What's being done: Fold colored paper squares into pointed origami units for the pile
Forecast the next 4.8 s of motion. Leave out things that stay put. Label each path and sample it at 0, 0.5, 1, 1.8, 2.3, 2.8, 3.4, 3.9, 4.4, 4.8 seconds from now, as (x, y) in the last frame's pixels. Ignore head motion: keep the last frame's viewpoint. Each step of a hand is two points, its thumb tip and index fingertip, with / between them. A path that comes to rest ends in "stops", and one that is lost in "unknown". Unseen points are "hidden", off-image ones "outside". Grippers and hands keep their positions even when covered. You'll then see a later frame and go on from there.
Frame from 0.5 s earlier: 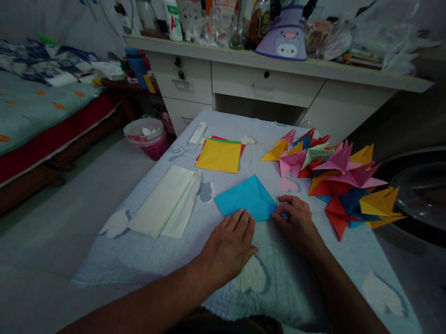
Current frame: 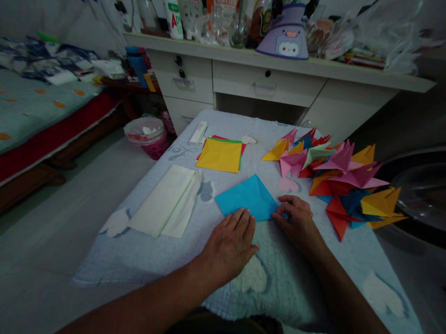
left hand: (258, 249)/(255, 219) (258, 245)/(255, 218) (263, 250)/(264, 220) (262, 249)/(265, 223) (263, 252)/(266, 222) (263, 251)/(267, 222) (264, 251)/(265, 222) (263, 250)/(266, 222) (263, 250)/(265, 220) (256, 251)/(257, 222)
right hand: (274, 214)/(276, 216) (275, 214)/(277, 216) (279, 213)/(279, 216) (281, 213)/(282, 214) (285, 213)/(287, 204) (274, 211)/(288, 199) (282, 212)/(289, 197) (297, 212)/(295, 196) (275, 229)/(260, 222) (266, 232)/(252, 223)

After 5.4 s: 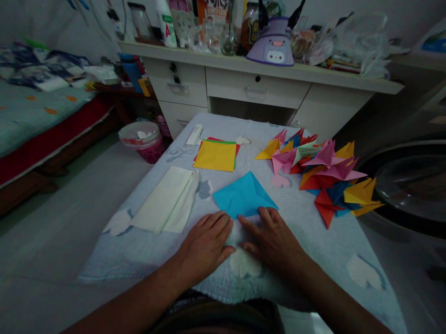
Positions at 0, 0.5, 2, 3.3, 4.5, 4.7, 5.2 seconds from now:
left hand: (234, 248)/(235, 224) (230, 244)/(233, 224) (229, 243)/(233, 224) (229, 242)/(235, 224) (219, 230)/(224, 211) (216, 223)/(220, 199) (217, 216)/(231, 207)
right hand: (243, 243)/(239, 218) (251, 239)/(247, 218) (289, 220)/(285, 214) (252, 209)/(259, 181) (244, 213)/(237, 201) (250, 213)/(243, 214) (278, 226)/(265, 221)

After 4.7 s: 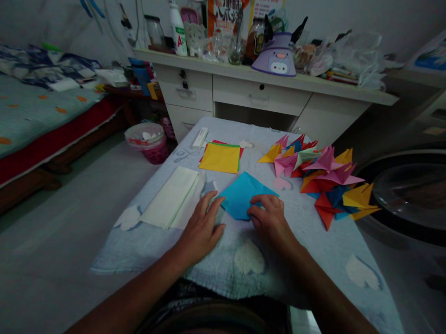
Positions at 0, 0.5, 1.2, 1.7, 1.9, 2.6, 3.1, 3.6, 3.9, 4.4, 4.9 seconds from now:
blue origami paper: (245, 196) (249, 202) (249, 206) (249, 203) (250, 200) stops
left hand: (221, 222)/(225, 199) (222, 215)/(236, 207) (244, 234)/(244, 233) (246, 228)/(243, 233) (253, 227)/(249, 233) (249, 218)/(250, 218) (244, 212)/(245, 203) (243, 214)/(246, 216) (241, 215)/(245, 218) (240, 213)/(244, 214) (239, 213)/(243, 212)
right hand: (253, 214)/(246, 214) (280, 226)/(267, 221) (273, 225)/(266, 224) (275, 221)/(270, 219) (275, 219)/(270, 219) (276, 215)/(271, 214) (277, 213)/(274, 214) stops

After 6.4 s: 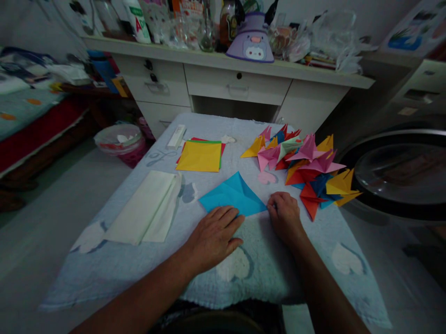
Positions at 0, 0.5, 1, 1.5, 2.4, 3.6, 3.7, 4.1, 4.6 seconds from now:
left hand: (241, 241)/(245, 220) (241, 241)/(245, 220) (240, 240)/(245, 220) (244, 222)/(243, 215) (247, 218)/(245, 208) (247, 218)/(257, 215) (248, 219)/(257, 216) (250, 221)/(254, 218) (249, 223)/(257, 218)
right hand: (271, 205)/(268, 205) (268, 222)/(257, 221) (274, 213)/(266, 207) (270, 211)/(264, 203) (267, 211)/(264, 209) (265, 208)/(263, 207) stops

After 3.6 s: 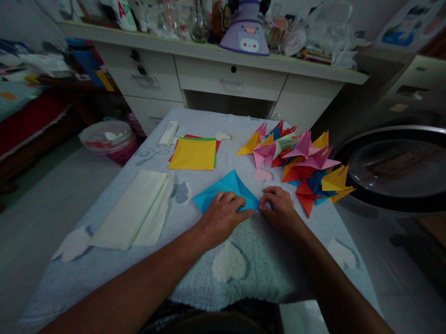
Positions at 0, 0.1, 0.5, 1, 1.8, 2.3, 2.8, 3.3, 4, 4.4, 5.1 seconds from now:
left hand: (243, 217)/(253, 214) (244, 218)/(253, 214) (246, 220)/(251, 217) (245, 222)/(253, 216) (243, 222)/(255, 214) (241, 222)/(255, 213) (243, 221)/(255, 213) (242, 222)/(254, 213) (242, 221)/(255, 212) (243, 221)/(254, 213) (221, 236)/(227, 225)
right hand: (261, 206)/(259, 205) (261, 206)/(258, 205) (260, 205)/(258, 206) (260, 208)/(257, 208) (259, 203)/(258, 206) (260, 207)/(258, 205) (261, 204)/(259, 203) (266, 208)/(261, 202) (271, 201)/(264, 199) (267, 220)/(251, 215) (237, 237)/(231, 217)

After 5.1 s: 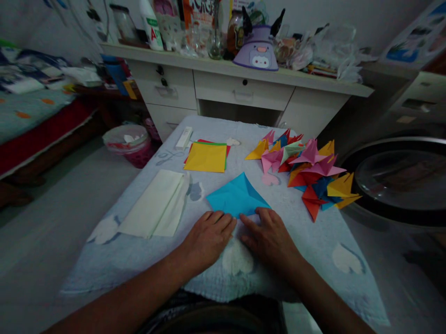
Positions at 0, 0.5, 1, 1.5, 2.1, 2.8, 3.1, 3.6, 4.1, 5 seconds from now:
blue origami paper: (238, 196) (238, 197) (241, 198) (246, 194) (245, 195) (244, 194) (243, 195) (236, 203) (233, 207) (240, 200)
left hand: (230, 234)/(236, 224) (223, 237)/(227, 228) (222, 235)/(224, 230) (236, 239)/(242, 219) (233, 238)/(235, 225) (222, 225)/(231, 218) (209, 218)/(219, 194) (211, 219)/(224, 215) (226, 228)/(231, 230) (234, 226)/(233, 225)
right hand: (245, 236)/(240, 217) (238, 244)/(232, 219) (253, 237)/(248, 218) (257, 233)/(251, 216) (280, 223)/(276, 209) (243, 215)/(237, 196) (249, 218)/(241, 213) (267, 226)/(258, 221) (263, 220)/(251, 217) (264, 215)/(258, 215)

